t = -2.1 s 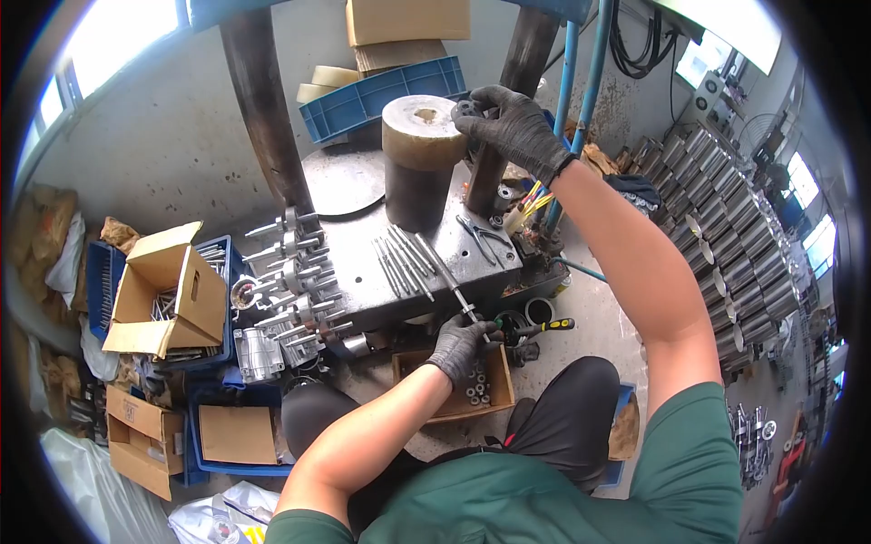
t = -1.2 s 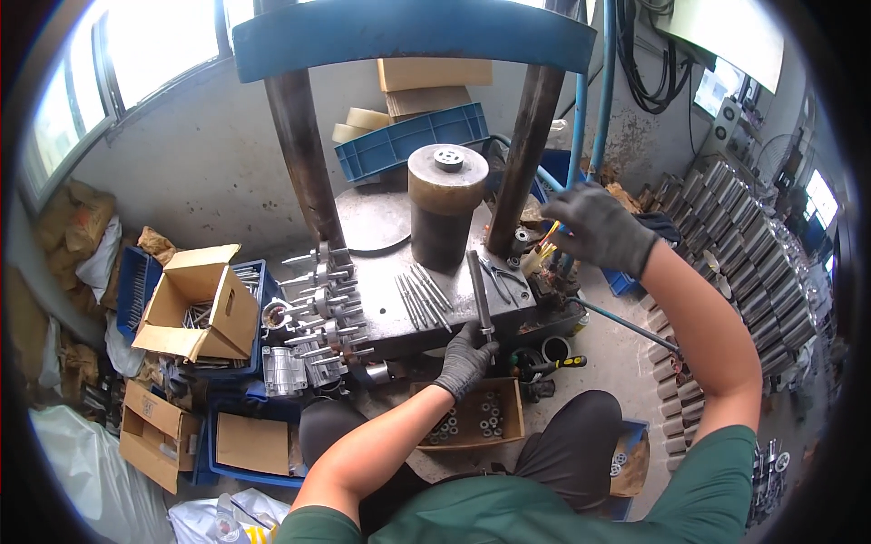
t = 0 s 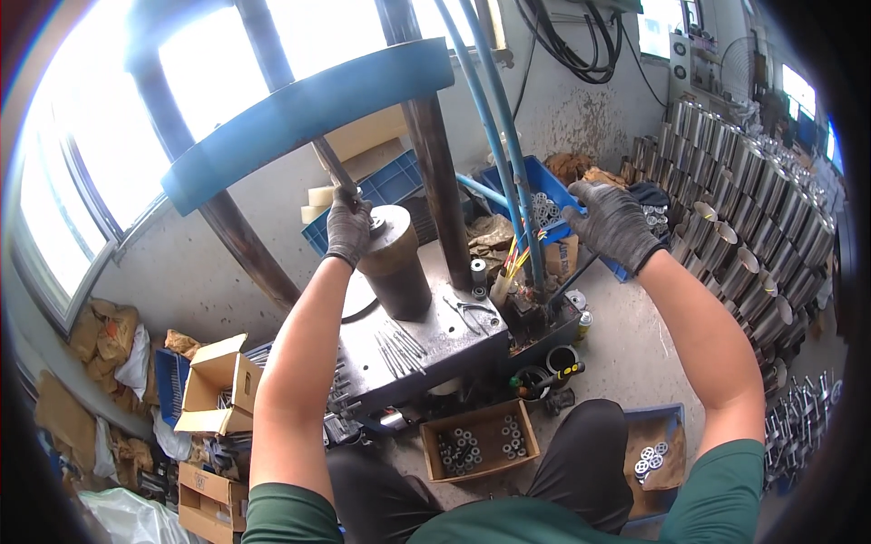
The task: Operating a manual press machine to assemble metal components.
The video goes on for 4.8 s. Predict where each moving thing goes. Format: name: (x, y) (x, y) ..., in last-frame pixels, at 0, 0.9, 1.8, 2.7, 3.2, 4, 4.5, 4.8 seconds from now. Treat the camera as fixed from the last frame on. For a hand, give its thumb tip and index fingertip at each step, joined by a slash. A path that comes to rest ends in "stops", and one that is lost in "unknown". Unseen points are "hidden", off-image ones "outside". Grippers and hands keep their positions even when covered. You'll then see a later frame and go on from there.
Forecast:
blue press lever with chrome ball knob: (580, 271) (601, 346) (594, 311) (604, 348) (604, 350) (600, 332) stops
steel sleeve tube: (332, 166) (346, 159) (347, 165) (354, 164) (353, 170) (358, 175) stops
right hand: (571, 209)/(576, 193) (622, 399)/(619, 391) (614, 300)/(607, 285) (623, 407)/(621, 399) (619, 413)/(618, 404) (622, 382)/(616, 370) (625, 391)/(617, 379) (629, 391)/(619, 380)

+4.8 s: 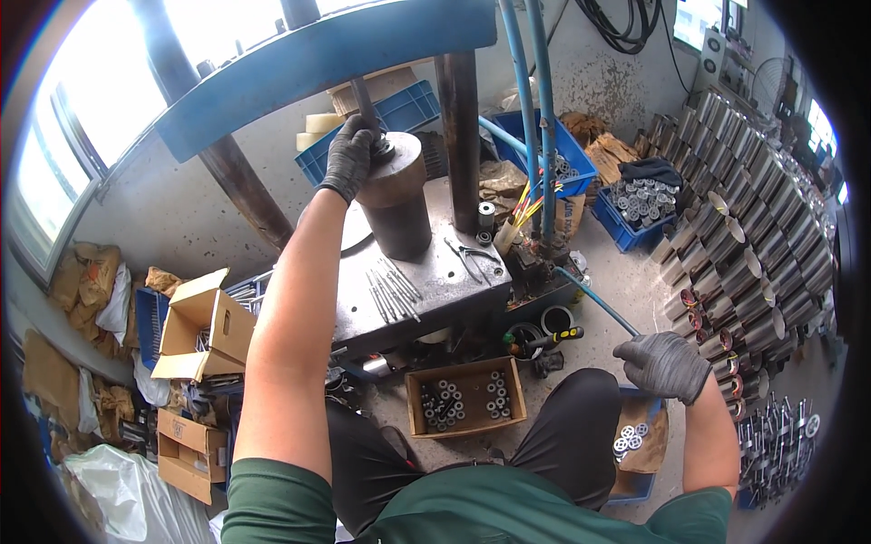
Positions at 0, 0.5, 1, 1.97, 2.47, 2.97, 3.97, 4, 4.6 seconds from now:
blue press lever with chrome ball knob: (603, 303) (597, 224) (596, 226) (609, 270) (614, 273) (612, 280) (623, 296) stops
steel sleeve tube: (365, 102) (361, 100) (393, 131) (421, 281) stops
round perforated metal disc: (384, 150) (381, 149) (408, 225) (458, 365) (284, 261) (274, 249) stops
steel shaft: hidden hidden hidden (453, 356) (273, 260) (265, 254) stops
left hand: (371, 134)/(378, 126) (368, 127)/(374, 129) (391, 152)/(385, 133) (456, 330)/(463, 336) (264, 248)/(273, 254) (249, 257)/(258, 259) (378, 297)/(378, 281) (377, 296)/(375, 279) (348, 272)/(353, 261)
right hand: (632, 368)/(622, 354) (610, 129)/(608, 123) (602, 139)/(604, 137) (648, 246)/(648, 237) (647, 248)/(645, 240) (650, 277)/(653, 262) (457, 413)/(461, 409) stops

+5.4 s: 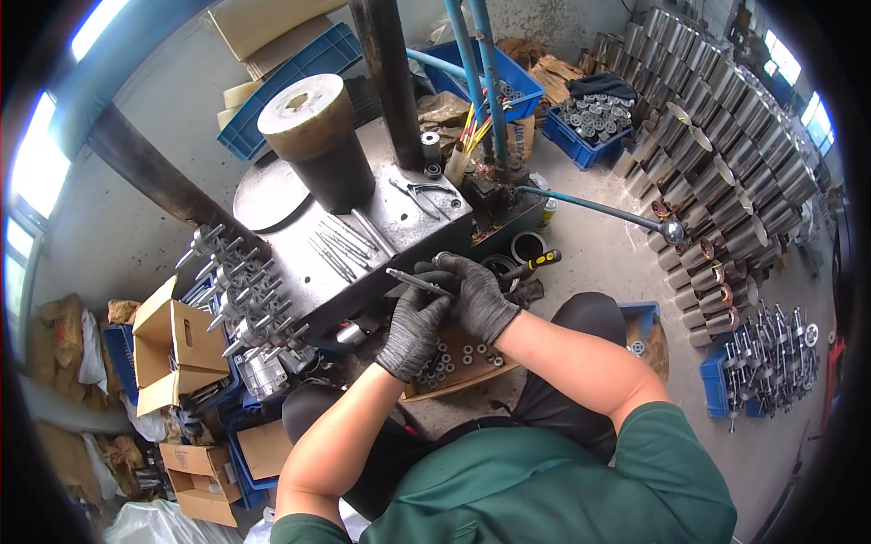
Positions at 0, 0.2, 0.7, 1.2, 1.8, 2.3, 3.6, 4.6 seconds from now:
steel shaft: (419, 283) (432, 269) (442, 289) (405, 275) hidden hidden hidden hidden
stained brown paper sheet: (656, 350) (656, 350) (656, 350) (656, 350) (656, 350) (638, 370) (657, 365) (652, 365)
bunch of perforated metal discs: (637, 348) (637, 348) (637, 348) (637, 348) (637, 348) (637, 348) (629, 373) (616, 349)
left hand: (452, 294)/(450, 277) (450, 301)/(450, 287) (452, 315)/(445, 307) (421, 303)/(417, 296) (391, 315)/(386, 303) (417, 375)/(421, 361) (404, 372)/(408, 359) (398, 377)/(399, 366)
right hand: (445, 256)/(433, 258) (446, 259)/(440, 245) (441, 256)/(429, 246) (398, 257)/(394, 251) (577, 303)/(563, 276) (623, 366)/(627, 360) (620, 362)/(631, 358) (598, 364)/(604, 365)

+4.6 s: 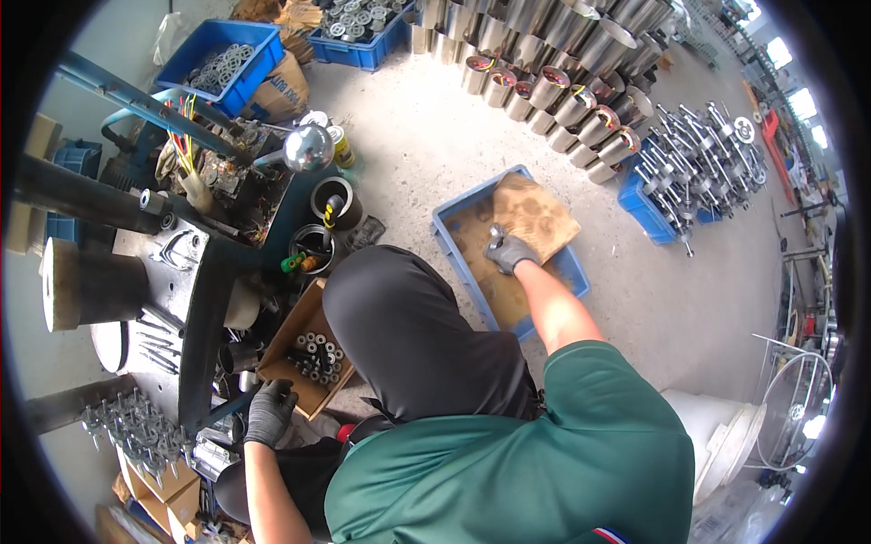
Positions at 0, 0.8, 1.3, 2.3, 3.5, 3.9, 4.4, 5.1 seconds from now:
blue press lever with chrome ball knob: (276, 158) (276, 158) (276, 158) (276, 158) (259, 166) (246, 136) (220, 111) (301, 160)
steel sleeve tube: (163, 317) (163, 317) (163, 317) (165, 312) (140, 296) (32, 305) hidden hidden
steel shaft: hidden hidden hidden (226, 311) (174, 333) (52, 297) (43, 268) (43, 255)
round perforated metal disc: hidden (513, 240) (325, 290) (47, 272) (53, 272) (53, 272) (53, 272) (56, 265)
bunch of perforated metal discs: (495, 238) (517, 253) hidden hidden (513, 259) stops
left hand: (292, 400)/(287, 389) (301, 389)/(293, 378) (304, 375)/(297, 356) (249, 312)/(252, 307) (186, 338)/(146, 322) (55, 295)/(38, 298) (42, 263)/(28, 262) (46, 256)/(29, 246)
right hand: (490, 258)/(500, 252) (522, 241)/(508, 243) (340, 327)/(305, 233) (50, 289)/(47, 244) (229, 174)/(226, 173) (181, 87)/(154, 89) (109, 91)/(131, 44) (362, 210)/(334, 190)

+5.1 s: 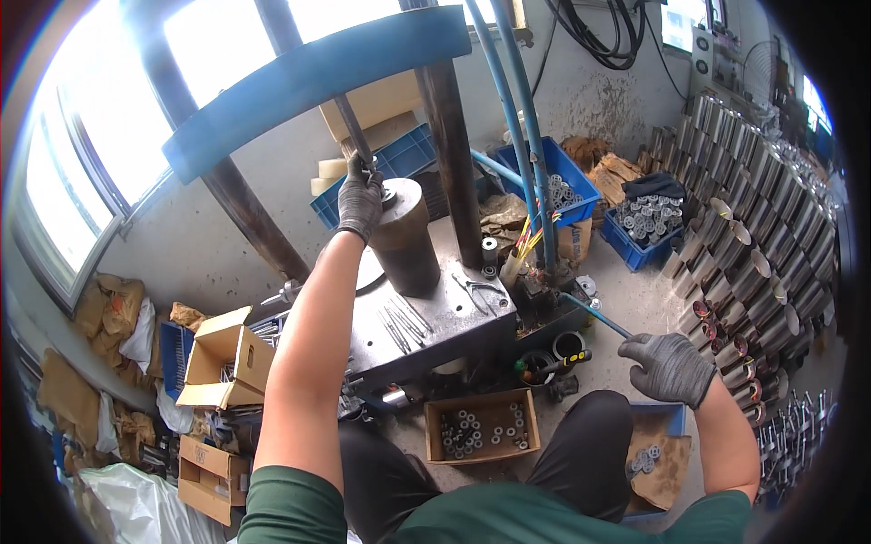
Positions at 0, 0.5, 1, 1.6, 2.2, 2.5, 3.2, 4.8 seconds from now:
blue press lever with chrome ball knob: (603, 320) (607, 335) (600, 318) (607, 305) (607, 330) (609, 337) (605, 325) (594, 254)
steel sleeve tube: (354, 126) (356, 133) (355, 140) (357, 132) (360, 138) (361, 141) (360, 147) (438, 213)
left hand: (376, 178)/(369, 152) (377, 178)/(370, 153) (377, 180)/(371, 155) (382, 181)/(376, 155) (384, 181)/(380, 164) (378, 179)/(374, 164) (375, 177)/(377, 170) (420, 212)/(421, 196)
right hand: (636, 371)/(628, 353) (625, 401)/(627, 392) (629, 363)/(621, 342) (639, 317)/(628, 295) (630, 393)/(623, 379) (627, 405)/(627, 395) (634, 378)/(624, 365) (595, 174)/(599, 172)

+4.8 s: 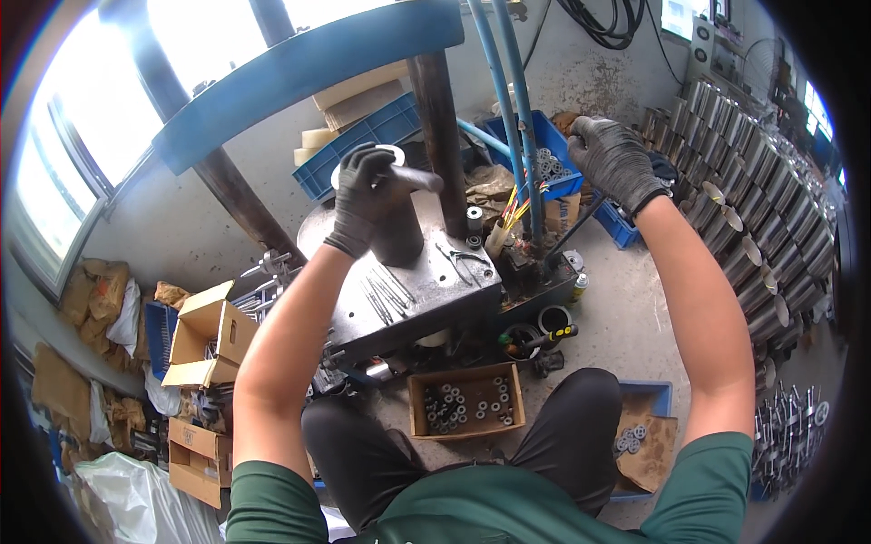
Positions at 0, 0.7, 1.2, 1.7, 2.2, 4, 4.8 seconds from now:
blue press lever with chrome ball knob: (578, 223) (585, 252) (586, 277) (580, 283) (587, 285) stops
steel sleeve tube: (415, 178) (406, 288) stops
steel shaft: hidden (439, 339) (364, 343) (269, 283) (256, 288) stops
round perforated metal disc: hidden (440, 332) (377, 344) (278, 278) (265, 284) stops
left hand: (396, 177)/(398, 160) (428, 308)/(438, 313) (362, 329)/(365, 325) (254, 284)/(262, 284) (390, 307)/(374, 283) (464, 353)/(471, 342) (468, 364)/(467, 357)
right hand: (581, 140)/(585, 138) (611, 195)/(612, 190) (627, 261)/(626, 251) (612, 278)/(611, 263) (491, 380)/(482, 372) (469, 322)/(464, 320) (466, 312)/(458, 307)

